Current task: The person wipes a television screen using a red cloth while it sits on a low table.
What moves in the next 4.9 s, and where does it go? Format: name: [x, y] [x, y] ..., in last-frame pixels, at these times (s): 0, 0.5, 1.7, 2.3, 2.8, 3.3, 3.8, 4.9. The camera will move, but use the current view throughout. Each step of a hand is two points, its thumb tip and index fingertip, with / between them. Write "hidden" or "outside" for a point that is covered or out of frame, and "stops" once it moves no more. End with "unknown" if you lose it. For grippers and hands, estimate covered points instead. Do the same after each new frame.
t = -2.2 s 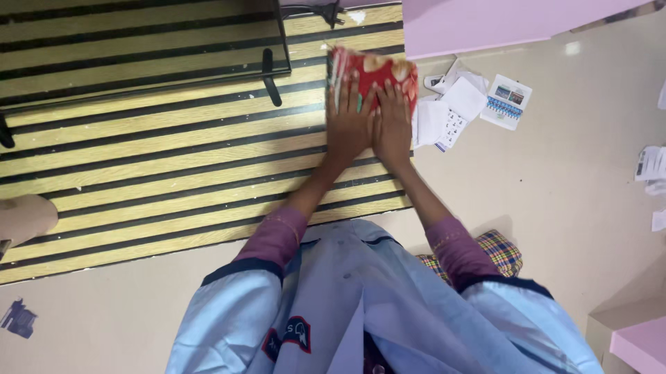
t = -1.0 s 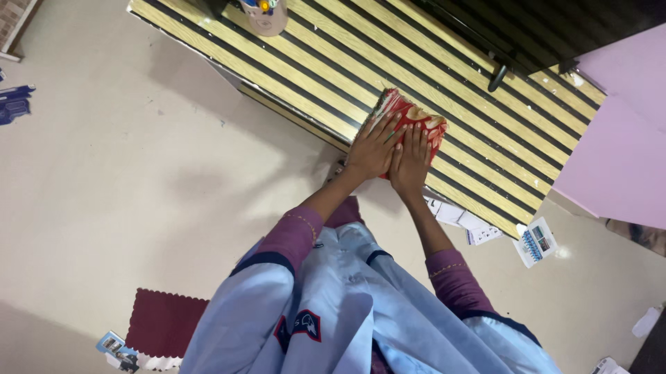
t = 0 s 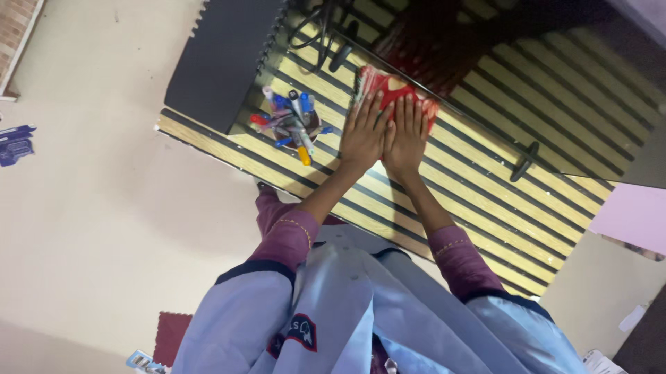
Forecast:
red patterned cloth: [393, 106] [276, 192] [449, 232] [526, 207] [533, 189] [514, 206] [469, 250] [450, 229]
left hand: [390, 126]/[390, 100] [270, 212]/[268, 188] [440, 238]/[453, 222] [518, 217]/[528, 200] [523, 203]/[531, 183] [512, 225]/[519, 203] [463, 268]/[467, 245] [437, 243]/[445, 221]
right hand: [393, 123]/[401, 100] [272, 209]/[278, 186] [444, 236]/[464, 225] [516, 215]/[536, 202] [523, 201]/[542, 185] [510, 219]/[528, 204] [465, 261]/[478, 241] [442, 240]/[452, 218]

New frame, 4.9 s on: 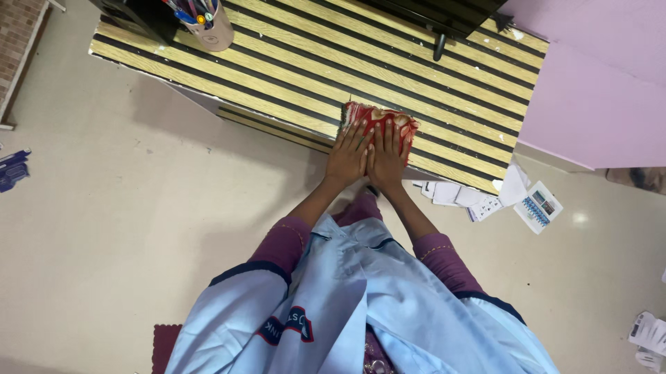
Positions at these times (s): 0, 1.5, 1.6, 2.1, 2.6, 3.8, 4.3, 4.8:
red patterned cloth: [377, 135] [316, 125] [305, 135] [235, 136] [249, 145] [534, 141] [540, 135] [544, 122]
left hand: [367, 150]/[372, 128] [310, 142]/[304, 118] [299, 153]/[292, 129] [236, 157]/[218, 139] [261, 169]/[253, 143] [530, 147]/[537, 134] [536, 143]/[544, 126] [543, 138]/[548, 119]
right hand: [372, 146]/[379, 125] [314, 138]/[313, 113] [303, 150]/[300, 124] [236, 152]/[217, 129] [259, 159]/[255, 134] [536, 147]/[550, 135] [536, 143]/[550, 128] [539, 137]/[553, 120]

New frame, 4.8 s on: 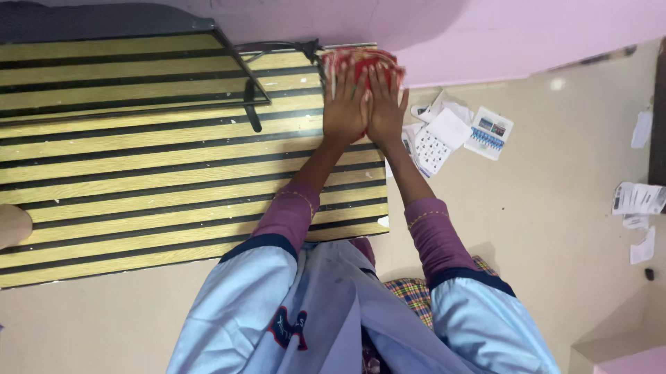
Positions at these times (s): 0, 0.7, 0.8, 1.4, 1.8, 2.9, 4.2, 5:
red patterned cloth: [361, 81] [190, 223] [162, 221] [68, 138] [172, 151] [242, 27] outside outside
left hand: [366, 100]/[362, 76] [190, 243]/[177, 221] [166, 232]/[153, 211] [69, 145]/[53, 119] outside outside outside outside
right hand: [367, 98]/[372, 73] [202, 233]/[193, 207] [170, 229]/[159, 202] [77, 148]/[65, 122] [199, 141]/[206, 141] outside outside outside

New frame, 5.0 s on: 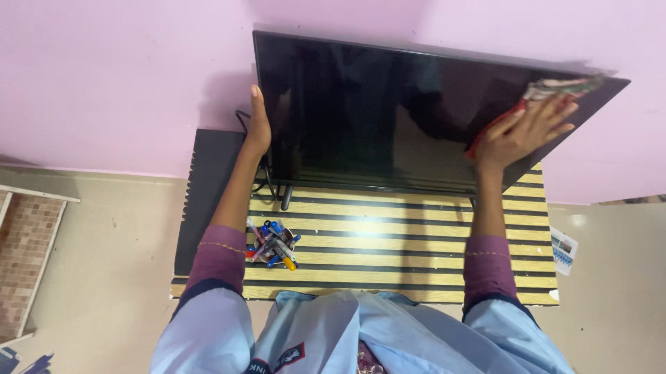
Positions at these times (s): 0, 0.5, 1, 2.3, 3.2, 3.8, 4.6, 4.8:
red patterned cloth: [529, 109] [299, 136] [288, 168] [291, 52] [512, 104] [447, 144] [320, 131] [457, 120]
left hand: [253, 89]/[256, 82] [252, 90]/[260, 82] [253, 85]/[263, 80] [258, 89]/[272, 80] [265, 86]/[265, 80] [268, 86]/[265, 80] [260, 86]/[262, 78] [262, 87]/[265, 81]
right hand: [527, 108]/[553, 89] [304, 149]/[290, 136] [292, 179]/[273, 164] [289, 88]/[281, 56] [489, 99]/[525, 98] [424, 144]/[453, 145] [312, 150]/[316, 128] [434, 129]/[460, 111]

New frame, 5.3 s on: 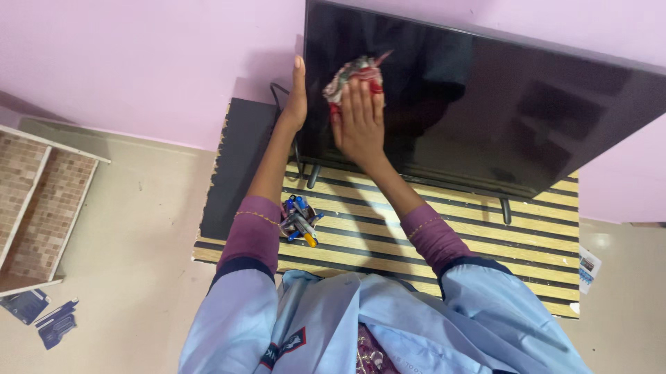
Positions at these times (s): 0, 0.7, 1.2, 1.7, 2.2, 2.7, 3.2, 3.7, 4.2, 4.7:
red patterned cloth: [354, 88] [323, 130] [338, 152] [594, 119] [434, 62] [544, 184] [405, 51] [614, 126] [330, 27] [371, 127]
left hand: [295, 66]/[301, 57] [293, 64]/[300, 59] [294, 65]/[299, 58] [295, 68]/[296, 62] [299, 61]/[303, 55] [308, 67]/[304, 63] [305, 63]/[305, 57] [304, 66]/[306, 61] [305, 64]/[315, 54] [310, 67]/[311, 62]
right hand: [336, 112]/[346, 82] [331, 148]/[319, 125] [338, 168]/[334, 144] [586, 112]/[631, 113] [430, 68]/[454, 36] [546, 179]/[572, 186] [389, 63]/[417, 30] [607, 122]/[648, 129] [323, 45]/[330, 4] [367, 140]/[370, 119]

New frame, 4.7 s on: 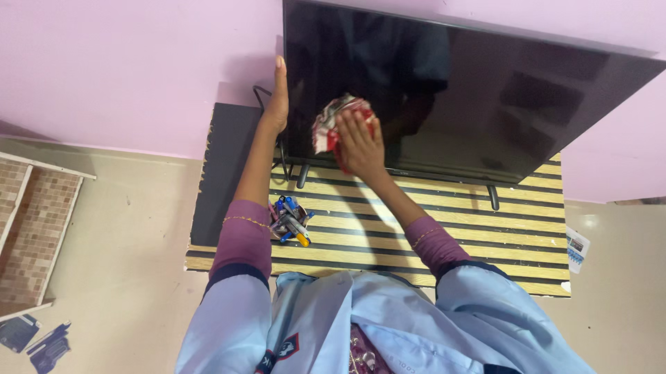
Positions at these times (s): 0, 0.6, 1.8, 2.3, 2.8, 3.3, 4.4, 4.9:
red patterned cloth: [343, 125] [437, 84] [519, 121] [439, 115] [336, 149] [538, 157] [347, 97] [552, 150]
left hand: [276, 67]/[280, 62] [277, 69]/[277, 65] [280, 68]/[276, 65] [274, 70]/[276, 65] [276, 66]/[277, 61] [270, 71]/[273, 66] [272, 60]/[306, 75] [266, 73]/[271, 68]
right hand: [341, 137]/[342, 116] [409, 92]/[445, 77] [501, 118]/[535, 120] [429, 129]/[450, 107] [332, 165]/[344, 144] [537, 148]/[562, 158] [331, 115]/[349, 86] [543, 143]/[573, 156]

